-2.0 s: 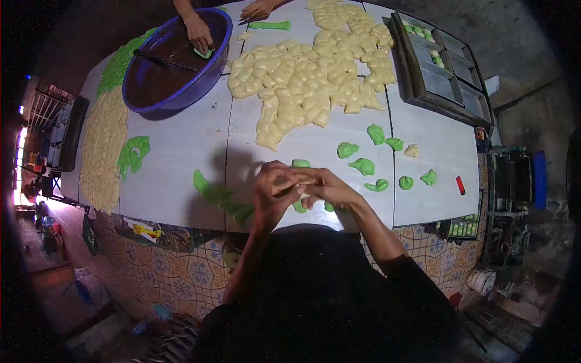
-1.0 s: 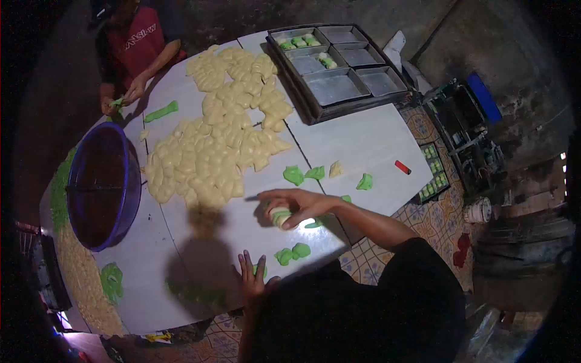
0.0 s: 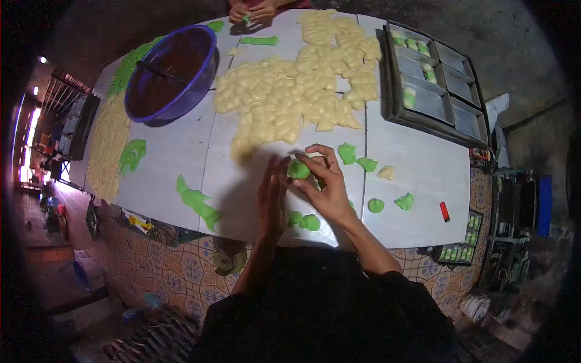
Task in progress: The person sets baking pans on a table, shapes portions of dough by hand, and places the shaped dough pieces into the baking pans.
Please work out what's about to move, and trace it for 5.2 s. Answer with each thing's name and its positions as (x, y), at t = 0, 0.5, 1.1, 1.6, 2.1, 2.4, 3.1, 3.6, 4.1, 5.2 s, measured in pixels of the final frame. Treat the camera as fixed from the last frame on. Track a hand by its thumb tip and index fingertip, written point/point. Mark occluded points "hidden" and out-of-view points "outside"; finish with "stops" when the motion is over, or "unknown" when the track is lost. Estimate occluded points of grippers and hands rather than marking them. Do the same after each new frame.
green dough piece: (299, 170) (217, 170) (184, 94) (218, 149) (258, 203) (263, 197) (268, 189) stops
cream dough piece: hidden hidden hidden hidden hidden hidden (313, 177) (250, 190) (212, 182) (198, 115)
left hand: (267, 172)/(271, 153) (188, 168)/(214, 157) (186, 62)/(195, 77) (198, 148)/(212, 144) (250, 192)/(247, 184) (240, 198)/(229, 183) (276, 148)/(285, 125) (257, 182)/(266, 170) (207, 182)/(209, 176) (158, 92)/(200, 101)
right hand: (295, 180)/(298, 155) (189, 182)/(191, 153) (218, 126)/(235, 109) (219, 160)/(219, 144) (251, 193)/(250, 181) (262, 203)/(254, 183) (306, 176)/(310, 170) (257, 211)/(246, 180) (213, 176)/(211, 169) (213, 120)/(211, 117)

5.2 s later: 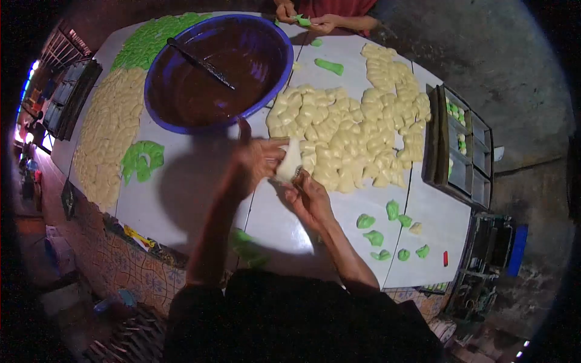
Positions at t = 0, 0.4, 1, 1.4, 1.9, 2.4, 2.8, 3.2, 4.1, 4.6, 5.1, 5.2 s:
cream dough piece: (289, 163) (304, 221) (328, 261) (328, 268) (330, 230) stops
green dough piece: (365, 221) (365, 221) (365, 221) (365, 221) (365, 221) (345, 227) (324, 239) (245, 91) (305, 203) (313, 239) (318, 245) (318, 245)
left hand: (240, 116)/(292, 143) (301, 229)/(300, 213) (328, 261)/(321, 246) (329, 264)/(324, 247) (322, 236)/(313, 223) (329, 243)/(328, 231) (314, 244)/(319, 235) (233, 70)/(244, 84) (311, 219)/(305, 198) (316, 247)/(320, 247) (327, 257)/(324, 251) (325, 258)/(322, 245)
right hand: (308, 175)/(292, 162) (310, 231)/(310, 219) (332, 252)/(332, 248) (332, 254)/(328, 242) (338, 228)/(333, 218) (347, 240)/(350, 227) (320, 258)/(306, 237) (325, 218)/(312, 167) (316, 227)/(317, 211) (334, 249)/(332, 235) (329, 254)/(326, 247) (328, 254)/(325, 242)

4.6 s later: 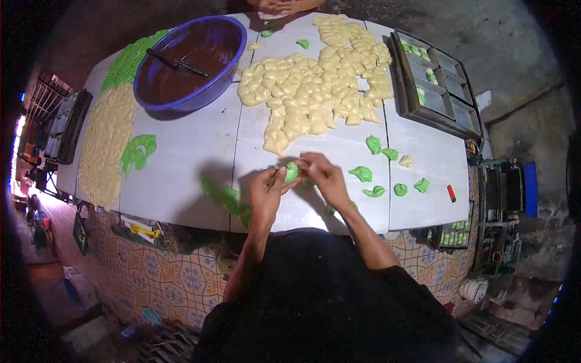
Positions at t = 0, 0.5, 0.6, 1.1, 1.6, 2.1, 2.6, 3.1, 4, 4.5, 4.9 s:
green dough piece: (308, 182) (308, 182) (308, 182) (308, 182) (371, 146) (412, 122) (437, 107) stops
cream dough piece: (308, 168) (308, 168) (308, 168) (308, 168) (363, 139) (404, 117) (433, 102) stops
green dough piece: (290, 172) (299, 180) (300, 181) (307, 159) (305, 164) (379, 124) (430, 97) stops
green dough piece: (361, 173) (361, 173) (361, 173) (361, 173) (361, 173) (361, 173) (361, 173) (361, 173) (361, 173) (359, 171) (305, 179)
left hand: (285, 165)/(292, 168) (304, 181)/(299, 176) (302, 182)/(295, 168) (291, 149)/(290, 142) (281, 169)/(276, 161) (298, 164)/(290, 162) (441, 100)/(443, 95) (428, 93)/(429, 83) (374, 139)/(363, 124) (293, 178)/(301, 188) (304, 179)/(300, 167)
right hand: (306, 166)/(302, 156) (305, 177)/(301, 171) (306, 180)/(301, 170) (312, 160)/(305, 149) (305, 159)/(307, 150) (432, 84)/(426, 84) (442, 100)/(441, 91) (463, 121)/(464, 127) (408, 167)/(394, 138) (362, 180)/(358, 167) (307, 174)/(306, 161)

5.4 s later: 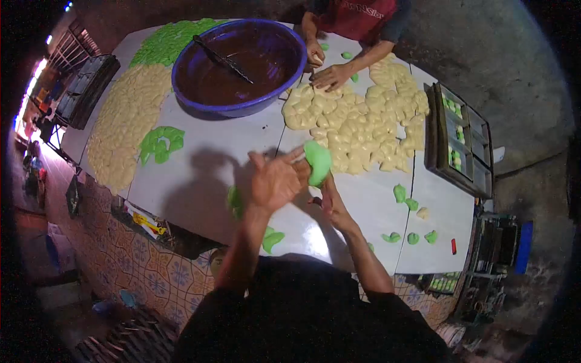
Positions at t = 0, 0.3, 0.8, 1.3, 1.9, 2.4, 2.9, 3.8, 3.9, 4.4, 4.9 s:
green dough piece: (317, 162) (259, 96) (312, 165) (338, 226) (330, 226) stops
small cream dough lump: hidden hidden hidden hidden hidden (330, 164) (355, 240) (382, 216) stops
cream dough piece: hidden hidden hidden hidden hidden hidden hidden (351, 196) (352, 197) (354, 250) (323, 232)
left hand: (255, 145)/(307, 150) (280, 61)/(270, 68) (292, 131)/(314, 143) (340, 222)/(339, 221) (318, 221)/(312, 207) (327, 183)/(322, 162) (316, 178)/(321, 170) (321, 202)/(324, 190) (312, 200)/(313, 189) (357, 228)/(365, 235) (324, 244)/(316, 237)
right hand: (325, 208)/(323, 161) (330, 176)/(329, 148) (324, 166)/(314, 163) (345, 231)/(344, 218) (339, 231)/(331, 218) (336, 176)/(327, 156) (361, 244)/(352, 236) (381, 211)/(385, 201) (354, 205)/(359, 192) (346, 256)/(348, 246) (343, 194)/(344, 180)

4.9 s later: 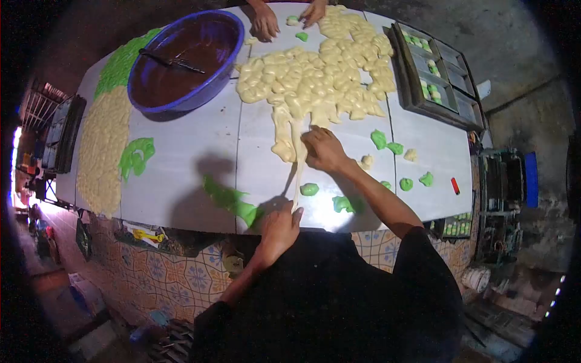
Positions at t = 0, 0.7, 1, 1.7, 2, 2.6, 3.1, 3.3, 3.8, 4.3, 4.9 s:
cream dough piece: (297, 195) (333, 192) (313, 196) (309, 195) (399, 167) (318, 174) (274, 185) (285, 183) (291, 167) (275, 135) (212, 72)
left hand: (300, 208)/(292, 203) (313, 210)/(315, 212) (305, 192)/(312, 199) (297, 181)/(305, 191) (253, 167)/(246, 171) (326, 188)/(318, 180) (263, 177)/(273, 165) (275, 170)/(287, 167) (287, 171)/(285, 159) (208, 139)/(265, 123) (205, 44)/(220, 68)
right hand: (311, 152)/(308, 137) (345, 185)/(345, 182) (301, 210)/(310, 184) (310, 196)/(310, 184) (399, 160)/(395, 162) (316, 167)/(311, 148) (422, 156)/(412, 131) (322, 163)/(331, 138) (289, 168)/(286, 154) (280, 154)/(270, 126) (274, 120)/(281, 103)

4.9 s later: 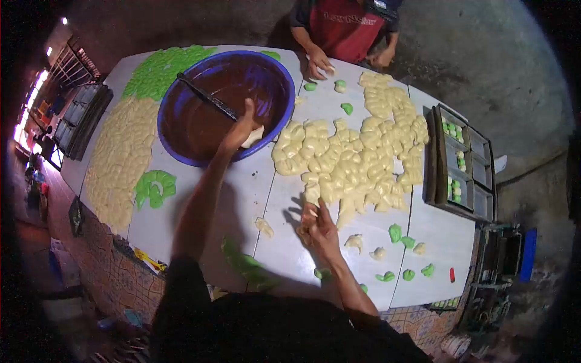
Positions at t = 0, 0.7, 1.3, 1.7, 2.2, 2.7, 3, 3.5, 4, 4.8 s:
cream dough piece: (253, 137) (316, 265) (320, 295) (322, 266) (323, 266) hidden hidden hidden hidden hidden
green dough piece: (346, 291) (346, 291) (346, 291) (346, 291) (346, 291) (322, 278) (309, 271) (238, 146) (298, 219) (316, 281)
left hand: (252, 104)/(262, 133) (311, 267)/(312, 253) (326, 293)/(324, 274) (276, 257)/(276, 252) (277, 267)/(278, 265) (318, 280)/(319, 270) (287, 266)/(298, 262) (255, 113)/(248, 118) (272, 202)/(296, 203) (319, 278)/(315, 269)
right hand: (312, 221)/(318, 196) (324, 263)/(327, 257) (321, 293)/(312, 281) (332, 271)/(326, 259) (363, 270)/(367, 257) (324, 285)/(323, 274) (292, 284)/(290, 262) (305, 247)/(311, 213) (309, 222)/(303, 215) (324, 273)/(328, 259)

